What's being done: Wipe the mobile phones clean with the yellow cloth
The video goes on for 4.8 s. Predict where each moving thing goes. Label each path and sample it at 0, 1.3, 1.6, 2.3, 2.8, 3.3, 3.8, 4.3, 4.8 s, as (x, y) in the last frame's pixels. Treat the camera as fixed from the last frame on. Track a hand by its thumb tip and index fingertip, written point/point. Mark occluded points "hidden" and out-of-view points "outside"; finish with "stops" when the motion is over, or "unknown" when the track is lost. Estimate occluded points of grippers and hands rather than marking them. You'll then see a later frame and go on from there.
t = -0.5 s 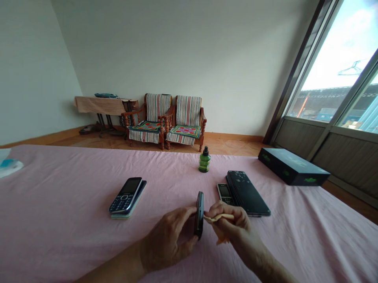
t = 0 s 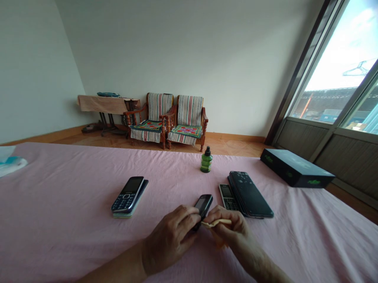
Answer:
thin yellow cleaning brush: (217, 222) (216, 197) (206, 228) (208, 209) (207, 212) (206, 217) (208, 223) (208, 231) (208, 246)
left hand: (194, 231)/(205, 223) (197, 234)/(202, 229) (197, 234)/(203, 232) (198, 233)/(201, 233) (200, 233)/(204, 234) (198, 233)/(203, 233) (196, 232)/(201, 229) (202, 245)/(206, 212) (199, 240)/(207, 212)
right hand: (209, 224)/(206, 227) (215, 197)/(206, 196) (205, 223)/(192, 220) (210, 213)/(195, 207) (209, 213)/(196, 209) (209, 219)/(195, 217) (208, 220)/(193, 214) (210, 229)/(194, 228) (209, 239)/(196, 245)

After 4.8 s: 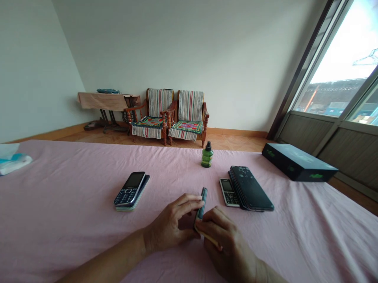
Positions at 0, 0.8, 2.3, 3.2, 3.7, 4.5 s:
small black mobile phone: (201, 208) (202, 208) (200, 207) (197, 208) (202, 212) (200, 200)
thin yellow cleaning brush: (209, 237) (210, 232) (209, 226) (209, 196) (218, 204) (214, 206)
left hand: (199, 232)/(208, 205) (198, 231)/(208, 205) (200, 228)/(205, 206) (189, 225)/(201, 212) (191, 217)/(202, 216) (189, 206)/(204, 199)
right hand: (209, 231)/(197, 237) (210, 227)/(197, 230) (209, 226)/(196, 225) (211, 199)/(201, 195) (218, 208)/(207, 200) (215, 207)/(204, 201)

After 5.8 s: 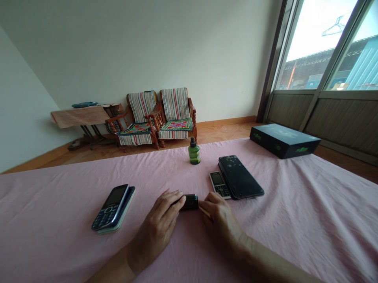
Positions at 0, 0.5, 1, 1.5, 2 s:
thin yellow cleaning brush: (204, 211) (206, 208) (205, 209) (205, 201) (205, 206)
right hand: (206, 210)/(200, 217) (206, 208)/(198, 213) (205, 209)/(197, 214) (207, 201)/(200, 199) (206, 206)/(200, 210)

